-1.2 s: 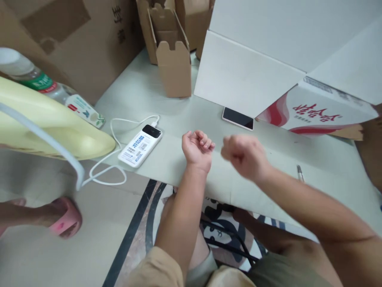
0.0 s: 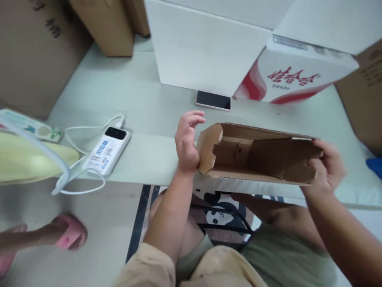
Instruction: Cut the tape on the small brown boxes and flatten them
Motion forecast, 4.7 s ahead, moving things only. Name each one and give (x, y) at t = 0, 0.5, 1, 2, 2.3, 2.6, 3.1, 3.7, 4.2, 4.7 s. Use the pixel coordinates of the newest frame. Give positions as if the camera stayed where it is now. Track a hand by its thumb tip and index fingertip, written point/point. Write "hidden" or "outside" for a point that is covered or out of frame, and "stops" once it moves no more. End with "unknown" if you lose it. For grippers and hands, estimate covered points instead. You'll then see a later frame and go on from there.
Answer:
small brown cardboard box: (260, 155) (289, 140) (297, 144) (303, 146) (303, 147) (283, 135) (274, 120) (303, 133) (294, 131) (314, 129)
left hand: (189, 125)/(201, 123) (248, 131)/(238, 118) (240, 122)/(234, 132) (257, 147)/(267, 131) (269, 175)/(274, 144) (251, 165)/(258, 122) (245, 117)/(231, 119) (251, 138)/(257, 140) (248, 135)/(246, 137) (282, 165)/(291, 153)
right hand: (306, 158)/(307, 143) (305, 151)/(287, 139) (307, 158)/(304, 137) (308, 158)/(285, 150) (314, 158)/(289, 146) (296, 149)/(285, 138) (287, 162)/(270, 139) (308, 165)/(301, 145) (297, 165)/(298, 147) (294, 167)/(281, 149)

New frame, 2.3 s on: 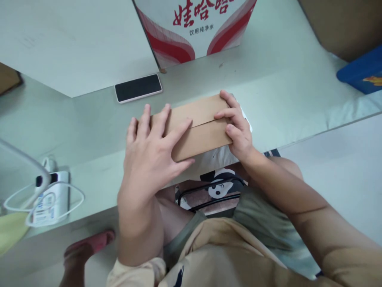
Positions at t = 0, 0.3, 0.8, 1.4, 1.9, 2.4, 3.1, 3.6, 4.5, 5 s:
small brown cardboard box: (194, 128) (178, 118) (158, 105) (203, 104) (196, 103) (196, 98) (200, 100) (208, 99) (249, 111) (223, 102)
white utility knife: (247, 121) (247, 121) (247, 121) (247, 121) (247, 121) (247, 121) (240, 109) (243, 110) (292, 152) (290, 158)
left hand: (201, 161)/(193, 124) (175, 161)/(158, 110) (133, 113)/(145, 113) (183, 121)/(193, 119) (179, 119)/(184, 120) (197, 151)/(203, 132) (209, 155)/(196, 136) (210, 152)/(206, 133) (247, 152)/(241, 132) (237, 155)/(223, 136)
right hand: (228, 128)/(213, 117) (225, 115)/(220, 103) (209, 141)/(195, 117) (224, 139)/(212, 117) (220, 139)/(212, 119) (218, 144)/(207, 124) (239, 119)/(243, 103) (240, 123)/(232, 106) (280, 149)/(258, 143) (266, 147)/(261, 149)

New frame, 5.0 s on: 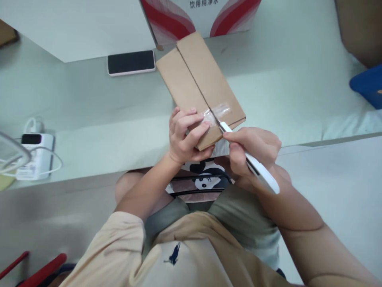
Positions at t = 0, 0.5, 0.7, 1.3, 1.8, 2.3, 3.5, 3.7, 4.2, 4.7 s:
small brown cardboard box: (200, 88) (197, 85) (176, 79) (180, 83) (193, 89) (196, 84) (169, 102) (172, 94) (263, 79) outside
white utility knife: (249, 158) (274, 117) (235, 107) (235, 108) hidden hidden (232, 95) stops
left hand: (214, 149)/(204, 128) (204, 153)/(194, 129) (179, 148)/(170, 123) (162, 121)/(160, 107) (168, 124)/(166, 108) (168, 118)/(154, 104) (120, 96)/(128, 99) (113, 98)/(120, 91) (98, 101)/(110, 102) (113, 98)/(123, 105)
right hand: (231, 142)/(224, 143) (266, 129)/(258, 107) (220, 117)/(233, 93) (218, 121)/(236, 93) (214, 128)/(214, 119) (216, 122)/(224, 122) (245, 101)/(241, 102) (237, 106)/(230, 102) (299, 111)/(295, 124) (302, 23)/(317, 20)

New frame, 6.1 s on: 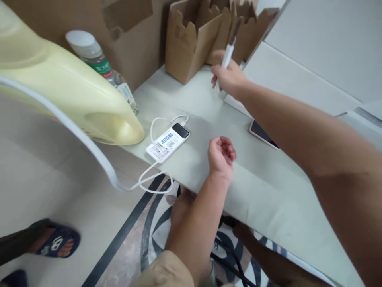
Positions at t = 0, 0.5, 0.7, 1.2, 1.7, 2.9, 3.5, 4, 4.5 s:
small brown cardboard box: (190, 41) (196, 65) (222, 82) (355, 213) (371, 218) outside (363, 216) (378, 195) outside
white utility knife: hidden (221, 51) (264, 63) outside outside outside outside (376, 247) outside
left hand: (219, 138)/(226, 143) (215, 134)/(223, 140) (204, 136)/(214, 143) (327, 174)/(330, 174) (317, 179)/(296, 167) (310, 186)/(311, 183) (328, 186)/(308, 174) (305, 158)/(290, 151) (314, 178)/(296, 177)

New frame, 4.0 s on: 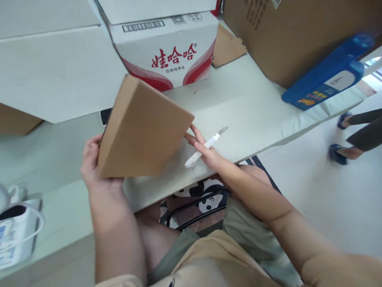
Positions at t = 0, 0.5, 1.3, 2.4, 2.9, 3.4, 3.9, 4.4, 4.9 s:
small brown cardboard box: (145, 129) (162, 120) (167, 134) (184, 140) (178, 138) (182, 133) (182, 133) (176, 132) (175, 127)
white utility knife: (206, 147) (220, 148) (225, 152) (218, 148) (215, 146) (219, 149) (213, 153) (232, 134) (212, 130)
left hand: (103, 142)/(104, 140) (139, 142)/(149, 143) (162, 156)/(158, 136) (207, 173)/(200, 151) (205, 169)/(199, 148) (205, 169)/(200, 148) (204, 169)/(199, 148) (176, 174)/(174, 147) (164, 165)/(149, 139)
right hand: (192, 145)/(184, 123) (205, 145)/(194, 123) (200, 156)/(189, 150) unknown

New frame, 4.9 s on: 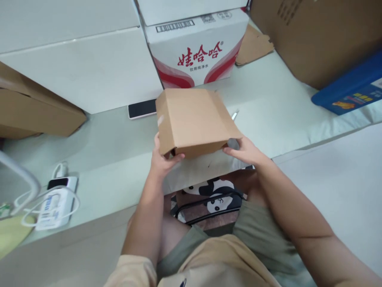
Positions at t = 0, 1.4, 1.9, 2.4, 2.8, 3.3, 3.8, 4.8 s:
small brown cardboard box: (196, 121) (186, 140) (203, 136) (216, 129) (323, 48) (242, 54) stops
small brown cardboard box: (41, 105) (41, 105) (41, 105) (41, 105) (41, 105) (41, 105) (41, 105) (189, 139)
left hand: (184, 157)/(170, 132) (149, 139)/(148, 143) (165, 147)/(165, 138) (142, 140)/(141, 129) (145, 140)/(144, 129) (133, 142)/(132, 133) (65, 162)/(66, 162) (111, 155)/(128, 137)
right hand: (221, 150)/(218, 135) (240, 123)/(235, 123) (229, 128)/(230, 120) (256, 127)/(251, 128) (310, 84)/(323, 93) (222, 112)/(224, 109) (98, 133)/(88, 127) (203, 138)/(203, 142)

